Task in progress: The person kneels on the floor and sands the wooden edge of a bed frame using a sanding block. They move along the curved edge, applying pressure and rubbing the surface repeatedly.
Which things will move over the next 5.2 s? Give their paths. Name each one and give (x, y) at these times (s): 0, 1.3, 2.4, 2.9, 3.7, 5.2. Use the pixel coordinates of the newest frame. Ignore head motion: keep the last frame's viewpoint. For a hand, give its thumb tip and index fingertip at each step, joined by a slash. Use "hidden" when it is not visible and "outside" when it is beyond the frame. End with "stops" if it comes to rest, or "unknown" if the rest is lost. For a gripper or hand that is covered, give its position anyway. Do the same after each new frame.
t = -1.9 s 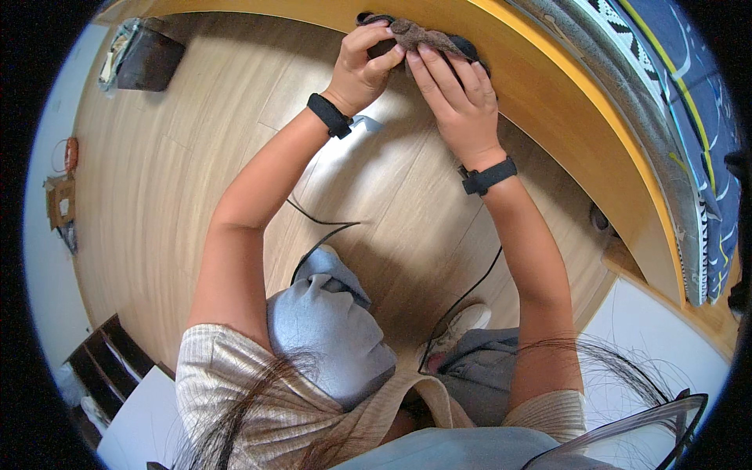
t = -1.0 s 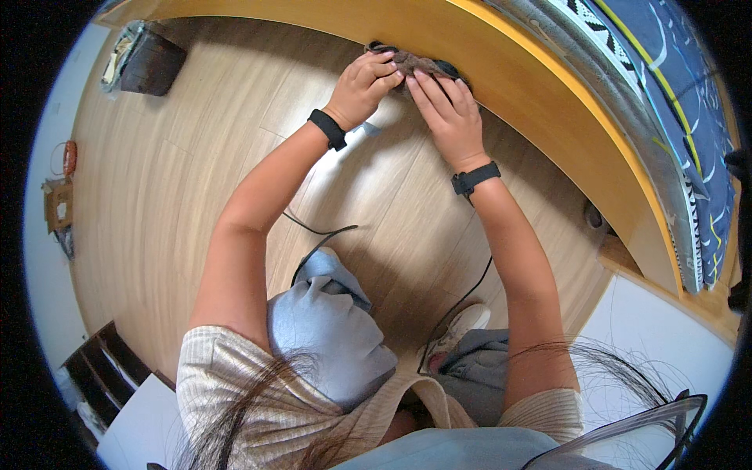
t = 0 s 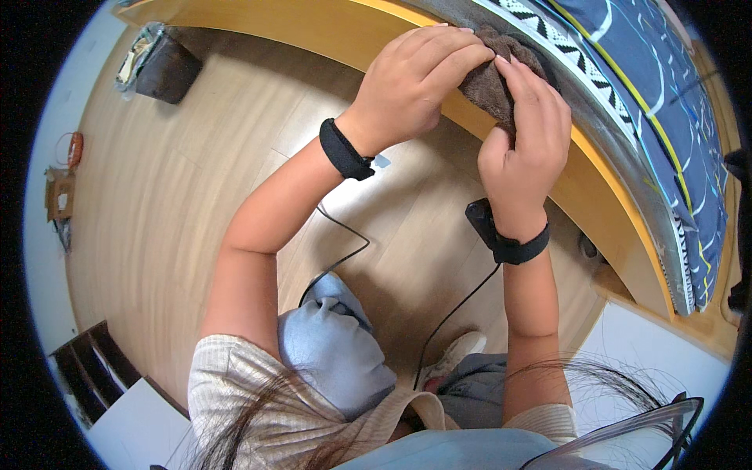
folded brown cloth: (493, 76) (374, 41) (383, 40) (375, 31) (396, 22) outside
left hand: (449, 74)/(485, 53) (334, 47)/(357, 35) (340, 50)/(359, 37) (326, 36)/(355, 28) (343, 30)/(386, 7) (261, 6)/outside
right hand: (513, 120)/(500, 63) (412, 75)/(384, 26) (420, 64)/(388, 26) (413, 61)/(386, 18) (437, 54)/(409, 17) (299, 20)/outside

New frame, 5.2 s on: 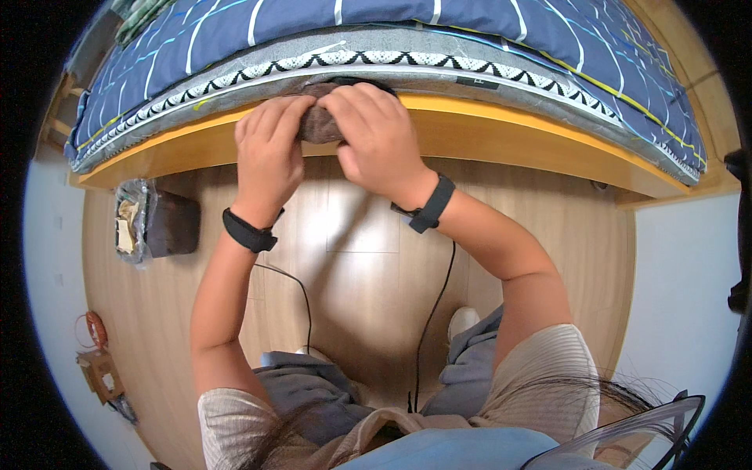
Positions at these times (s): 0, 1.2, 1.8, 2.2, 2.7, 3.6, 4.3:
folded brown cloth: (321, 115) (364, 116) (421, 116) (358, 114) (248, 124) (240, 127) (360, 117)
left hand: (289, 132)/(310, 97) (331, 135)/(353, 97) (387, 132)/(407, 98) (327, 133)/(347, 97) (231, 140)/(240, 108) (228, 147)/(233, 111) (328, 133)/(349, 98)
right hand: (345, 136)/(328, 102) (387, 136)/(366, 100) (430, 130)/(420, 99) (376, 131)/(357, 97) (266, 135)/(246, 111) (262, 137)/(245, 116) (383, 136)/(363, 102)

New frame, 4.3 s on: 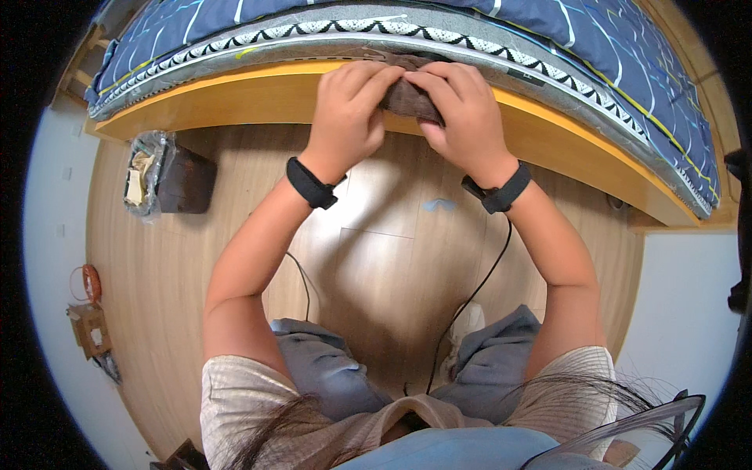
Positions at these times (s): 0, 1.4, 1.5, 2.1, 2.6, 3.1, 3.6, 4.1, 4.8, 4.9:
folded brown cloth: (408, 92) (424, 107) (418, 120) (415, 129) (394, 110) (375, 91) (353, 105) (343, 122) (332, 116) (327, 109)
left hand: (372, 102)/(400, 71) (401, 130)/(422, 105) (397, 139)/(418, 118) (392, 147)/(412, 127) (373, 128)/(392, 101) (357, 106)/(372, 72) (341, 123)/(349, 94) (332, 140)/(338, 112) (323, 134)/(327, 104) (319, 127)/(322, 97)
right hand: (425, 115)/(414, 77) (430, 137)/(418, 106) (428, 144)/(414, 118) (430, 147)/(414, 127) (415, 130)/(393, 104) (395, 106)/(373, 75) (375, 122)/(350, 99) (364, 137)/(341, 115) (355, 133)/(330, 108) (351, 126)/(324, 101)

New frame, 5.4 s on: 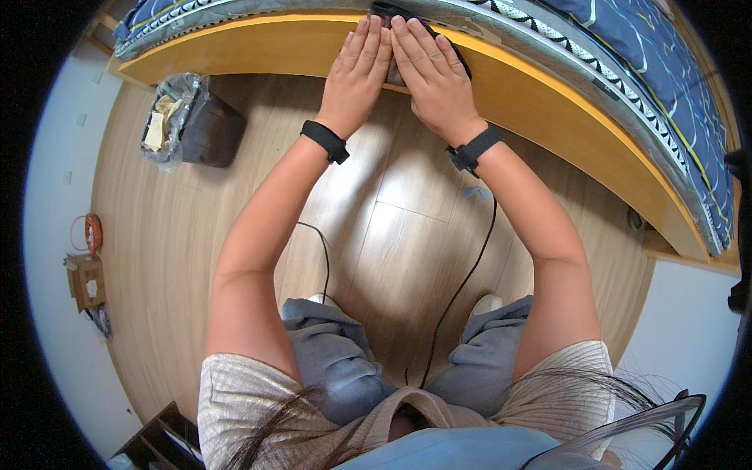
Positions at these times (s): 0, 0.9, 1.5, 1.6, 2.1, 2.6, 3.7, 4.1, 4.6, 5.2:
folded brown cloth: (392, 56) (382, 97) (394, 134) (397, 139) (396, 100) (418, 106) (510, 141) (498, 134) (445, 115) (389, 104)
left hand: (377, 67)/(389, 30) (368, 115)/(378, 85) (369, 140)/(387, 122) (375, 138)/(385, 123) (367, 86)/(366, 80) (389, 93)/(388, 89) (491, 125)/(494, 125) (476, 119)/(478, 118) (419, 104)/(421, 97) (359, 99)/(363, 87)
right hand: (420, 72)/(388, 35) (400, 115)/(383, 87) (415, 142)/(407, 121) (411, 141)/(412, 134) (429, 97)/(423, 93) (456, 113)/(452, 105) (541, 154)/(543, 151) (530, 148)/(526, 142) (484, 127)/(480, 123) (428, 113)/(421, 105)

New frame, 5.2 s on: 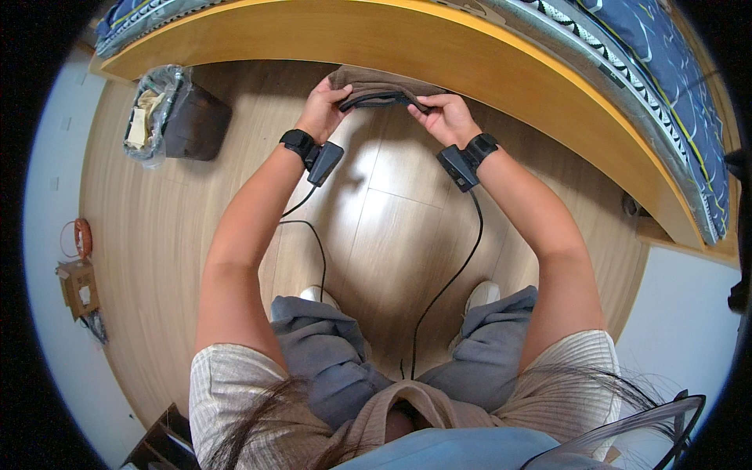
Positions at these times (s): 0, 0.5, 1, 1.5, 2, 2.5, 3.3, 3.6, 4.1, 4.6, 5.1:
folded brown cloth: (380, 88) (348, 98) (309, 35) (312, 3) (329, 6) (301, 6) (272, 13) (274, 14) (267, 15) (267, 13) (276, 13)
left hand: (348, 84)/(352, 71) (310, 92)/(316, 73) (280, 50)/(287, 17) (274, 10)/outside (322, 34)/outside (294, 24)/outside (265, 35)/(269, 6) (268, 34)/(271, 3) (257, 35)/outside (255, 30)/outside (264, 35)/outside
right hand: (420, 97)/(413, 89) (382, 102)/(378, 87) (350, 47)/(339, 13) (356, 3)/outside (340, 30)/outside (319, 17)/outside (284, 17)/(286, 9) (287, 22)/(284, 2) (284, 25)/outside (282, 25)/outside (292, 26)/outside

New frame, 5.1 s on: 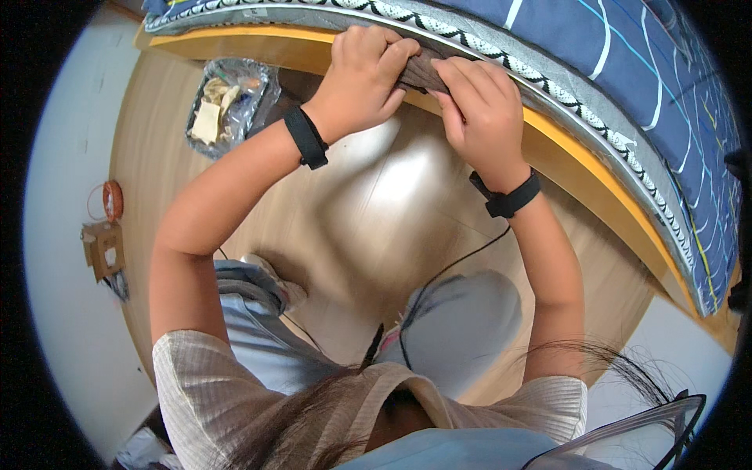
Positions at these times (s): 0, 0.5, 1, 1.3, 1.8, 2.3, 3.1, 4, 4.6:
folded brown cloth: (422, 70) (434, 67) (362, 39) (341, 34) (410, 52) (497, 97) (463, 111) (447, 108) (413, 62)
left hand: (397, 81)/(417, 48) (403, 73)/(429, 46) (343, 46)/(357, 18) (325, 43)/(335, 14) (385, 58)/(404, 28) (461, 88)/(490, 72) (438, 112)/(460, 120) (421, 108)/(442, 112) (397, 63)/(417, 58)
right hand: (439, 95)/(438, 66) (432, 86)/(451, 54) (360, 57)/(376, 24) (345, 54)/(350, 22) (404, 69)/(421, 37) (484, 106)/(507, 82) (473, 122)/(453, 108) (459, 123)/(444, 101) (427, 79)/(403, 51)

